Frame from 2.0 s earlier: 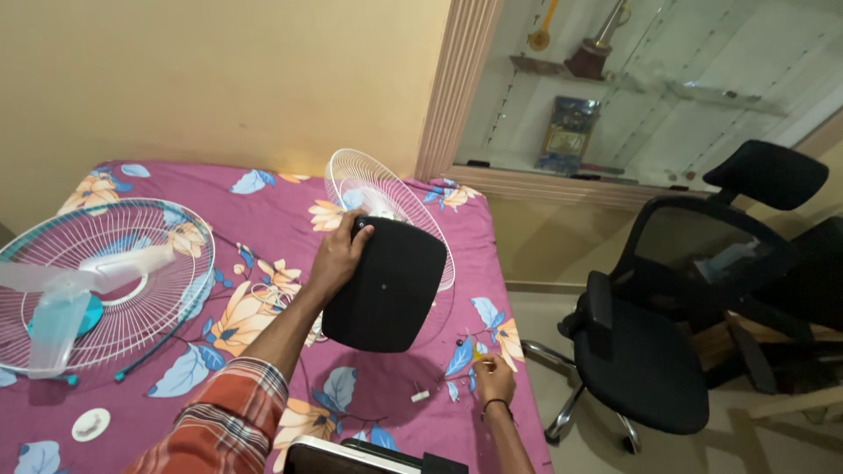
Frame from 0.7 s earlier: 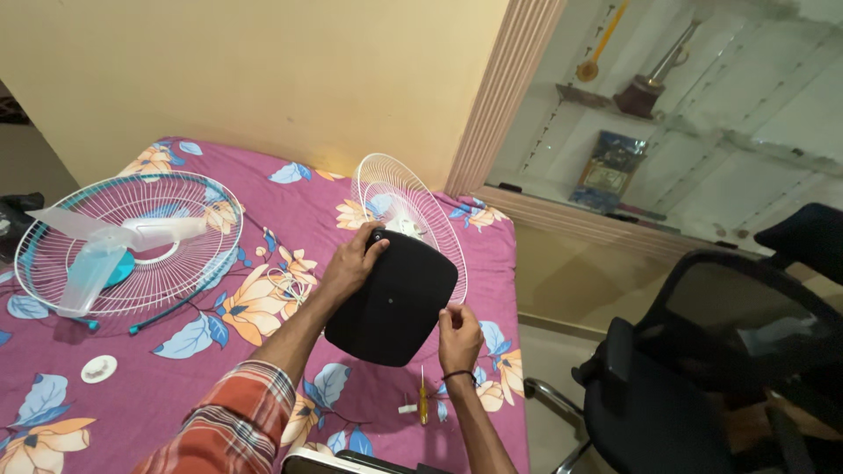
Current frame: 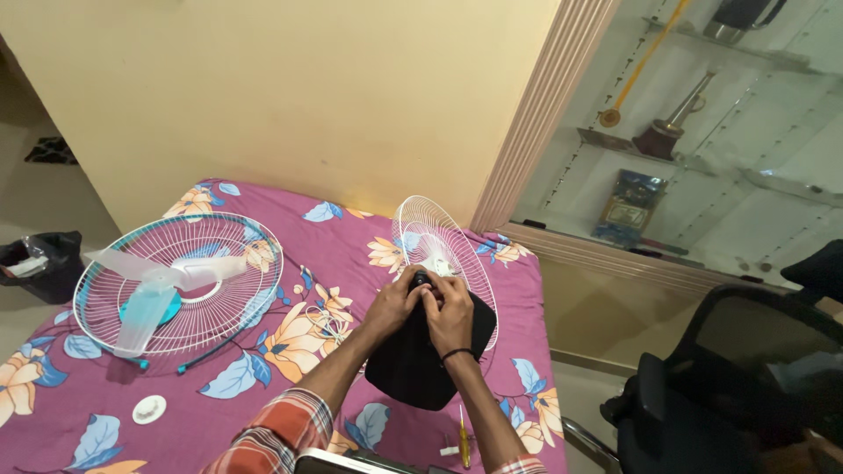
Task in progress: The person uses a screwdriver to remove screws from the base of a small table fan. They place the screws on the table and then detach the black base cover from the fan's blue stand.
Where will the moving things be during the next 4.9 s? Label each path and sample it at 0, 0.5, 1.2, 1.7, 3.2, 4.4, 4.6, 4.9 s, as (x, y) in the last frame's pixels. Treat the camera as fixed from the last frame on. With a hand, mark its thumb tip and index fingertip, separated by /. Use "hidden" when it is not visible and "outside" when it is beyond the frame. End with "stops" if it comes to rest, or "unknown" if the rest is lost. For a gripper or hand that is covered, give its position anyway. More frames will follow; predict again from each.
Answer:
black fan base cover: (424, 353) (416, 347) (416, 350) (410, 380) (397, 429) (355, 449) stops
table fan with blue stand and white rear grille: (439, 261) (436, 258) (439, 265) (434, 286) (425, 293) (429, 300) stops
small black rubber foot: (420, 278) (420, 276) hidden hidden hidden (424, 354) (421, 352) (420, 348)
left hand: (426, 287)/(423, 269) (417, 286)/(421, 269) (420, 290)/(416, 271) (412, 323)/(409, 302) (391, 362)/(384, 348) (404, 363)/(410, 350) (404, 360)/(410, 349) (398, 356)/(404, 345)
right hand: (426, 291)/(430, 272) (415, 284)/(423, 276) (430, 292)/(434, 287) (444, 321)/(442, 309) (454, 368)/(456, 361) (431, 361)/(423, 354) (424, 361)/(421, 353) (419, 360)/(418, 349)

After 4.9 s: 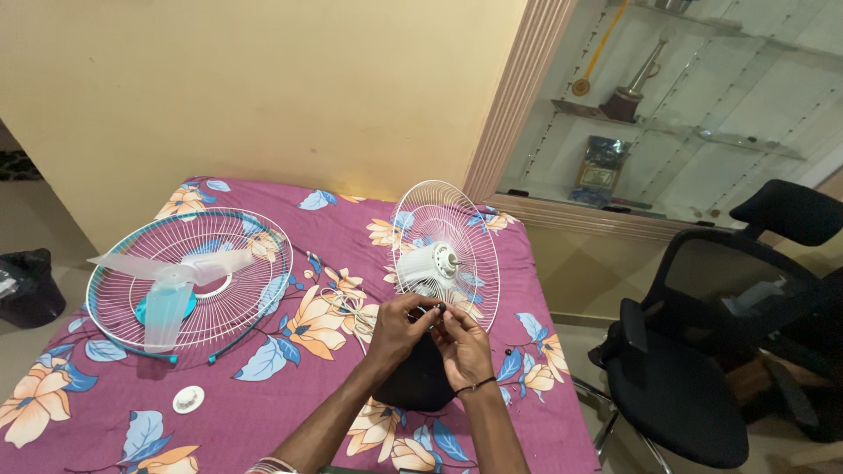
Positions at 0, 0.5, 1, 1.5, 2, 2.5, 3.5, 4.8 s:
small black rubber foot: (441, 309) (428, 308) (358, 295) hidden hidden hidden (511, 365) (511, 365)
small metal screw: hidden hidden hidden hidden hidden hidden (497, 318) (528, 334)
left hand: (436, 311)/(438, 301) (423, 310)/(423, 303) (346, 298)/(344, 300) (317, 298)/(319, 311) (389, 289)/(391, 305) (462, 312)/(456, 315) (501, 321)/(495, 317) (526, 333)/(529, 327)
right hand: (448, 316)/(445, 307) (436, 311)/(433, 305) (362, 299)/(360, 297) (358, 302)/(352, 297) (428, 302)/(425, 294) (497, 323)/(490, 321) (516, 381)/(521, 380) (532, 339)/(529, 331)

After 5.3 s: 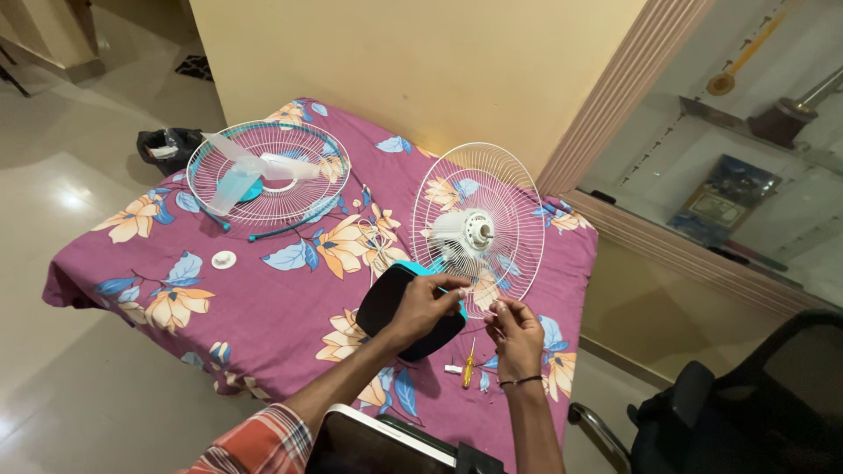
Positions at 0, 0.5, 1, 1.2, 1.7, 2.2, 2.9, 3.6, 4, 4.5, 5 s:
black fan base cover: (399, 313) (399, 313) (399, 313) (399, 313) (422, 319) (415, 316) (366, 292) (367, 238) (391, 225) (345, 247) (311, 274)
table fan with blue stand and white rear grille: (464, 233) (464, 233) (464, 233) (464, 233) (464, 233) (456, 227) (398, 190) stops
yellow screwdriver: (468, 366) (468, 366) (468, 366) (468, 366) (468, 368) (465, 359) (461, 346) (448, 348) stops
left hand: (464, 292)/(470, 284) (380, 283)/(375, 271) (353, 302)/(352, 294) (351, 303)/(350, 295) (392, 268)/(384, 258) (383, 283)/(385, 268) (351, 263)/(357, 257) (317, 226)/(323, 222) (313, 234)/(316, 228) (297, 240)/(307, 237) (281, 285)/(282, 283)
right hand: (502, 306)/(499, 301) (522, 379)/(518, 383) (501, 399)/(506, 395) (507, 399)/(509, 395) (477, 367)/(480, 363) (460, 329)/(469, 330) (446, 356)/(451, 353) (388, 285)/(388, 280) (411, 261)/(412, 255) (407, 268)/(405, 262) (397, 293)/(395, 291)

